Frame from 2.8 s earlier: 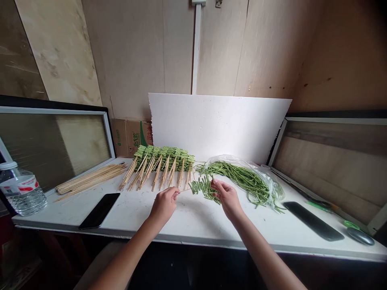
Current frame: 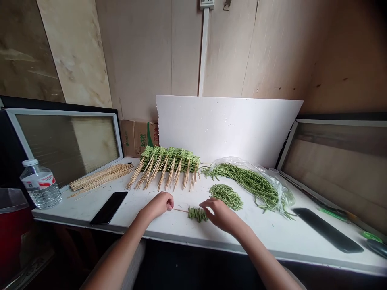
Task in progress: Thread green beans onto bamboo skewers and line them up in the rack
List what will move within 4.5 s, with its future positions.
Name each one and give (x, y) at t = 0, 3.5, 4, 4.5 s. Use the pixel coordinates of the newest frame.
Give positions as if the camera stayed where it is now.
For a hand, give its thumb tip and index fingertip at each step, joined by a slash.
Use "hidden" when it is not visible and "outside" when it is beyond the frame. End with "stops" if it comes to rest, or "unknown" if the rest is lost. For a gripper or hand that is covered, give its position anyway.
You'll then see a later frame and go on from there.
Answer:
skewer threaded with green bean pieces: (195, 213) (159, 152) (158, 152) hidden
left hand: (170, 208)/(172, 210) (167, 161)/(164, 163) (164, 163)/(163, 164) unknown
right hand: (205, 210)/(201, 210) (247, 234)/(241, 227) stops

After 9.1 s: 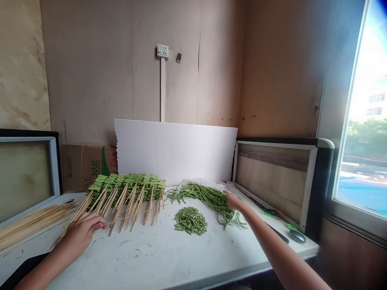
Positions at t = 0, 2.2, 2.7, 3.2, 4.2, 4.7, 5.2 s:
bare bamboo skewer: hidden (141, 247) (140, 246) (138, 241) (136, 237) stops
left hand: (107, 223)/(100, 227) (104, 263)/(99, 270) (103, 261)/(100, 268) (104, 259)/(99, 267) stops
right hand: (229, 201)/(222, 192) (213, 191)/(212, 193) (213, 190)/(211, 192) (212, 190)/(211, 191) (210, 191)/(209, 187) (207, 182)/(206, 181) (208, 181)/(208, 182)

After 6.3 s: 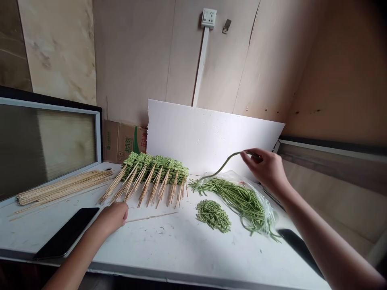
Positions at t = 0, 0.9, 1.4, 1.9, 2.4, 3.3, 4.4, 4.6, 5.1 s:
bare bamboo skewer: (151, 217) (134, 228) stops
long green bean: (225, 164) (178, 212) (145, 238) (142, 236) (147, 246) (149, 249) (148, 238) (147, 239) (152, 234)
left hand: (122, 220)/(125, 219) (153, 203)/(158, 210) (189, 237)/(193, 228) (185, 230)/(183, 238) (198, 237)/(197, 240) (193, 242)/(194, 258) (192, 234)/(193, 240) (191, 234)/(191, 245) (184, 245)/(191, 258)
right hand: (242, 153)/(243, 155) (204, 223)/(197, 218) (192, 234)/(191, 233) (206, 227)/(205, 223) (199, 236)/(200, 241) (198, 245)/(197, 246) (196, 234)/(193, 233) (194, 234)/(193, 236) (190, 243)/(191, 250)

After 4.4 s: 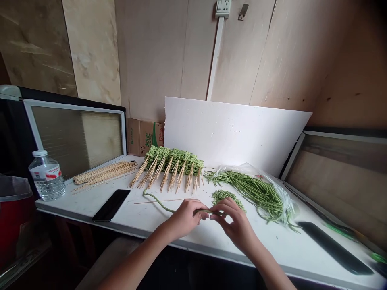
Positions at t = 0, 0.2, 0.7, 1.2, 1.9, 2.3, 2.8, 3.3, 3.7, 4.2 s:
long green bean: (173, 212) (172, 213) (176, 210) (174, 205) (173, 211) (173, 211) (172, 209) (173, 205) stops
left hand: (210, 212)/(211, 218) (209, 212)/(209, 221) (203, 222)/(209, 232) (208, 212)/(211, 217) (203, 219)/(208, 226) (207, 217)/(207, 223) (204, 213)/(207, 217) (209, 212)/(210, 215) (210, 212)/(211, 215) (211, 214)/(212, 216)
right hand: (213, 212)/(211, 212) (212, 212)/(211, 214) (209, 220)/(210, 225) (210, 212)/(209, 215) (208, 219)/(209, 223) (208, 218)/(212, 223) (209, 211)/(207, 211) (212, 215)/(213, 212) stops

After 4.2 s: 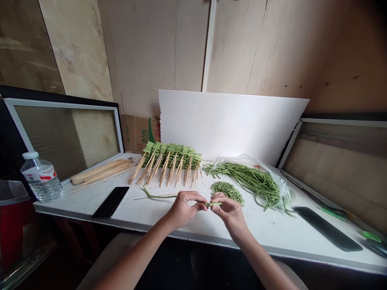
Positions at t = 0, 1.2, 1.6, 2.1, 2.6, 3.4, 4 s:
long green bean: (171, 197) (173, 200) (170, 209) (167, 213) (169, 211) stops
short green bean piece: hidden hidden (214, 196) (234, 191) (225, 196) (212, 203) (213, 203)
left hand: (209, 206)/(210, 208) (212, 208)/(214, 209) (208, 200)/(210, 201) (201, 199)/(202, 209) (204, 207)/(209, 207) (198, 201)/(203, 199) (197, 200)/(201, 198)
right hand: (211, 206)/(211, 204) (215, 206)/(212, 206) (215, 198)/(213, 195) (229, 189)/(228, 191) (235, 186)/(235, 191) (212, 206)/(212, 203) (217, 199)/(215, 204)

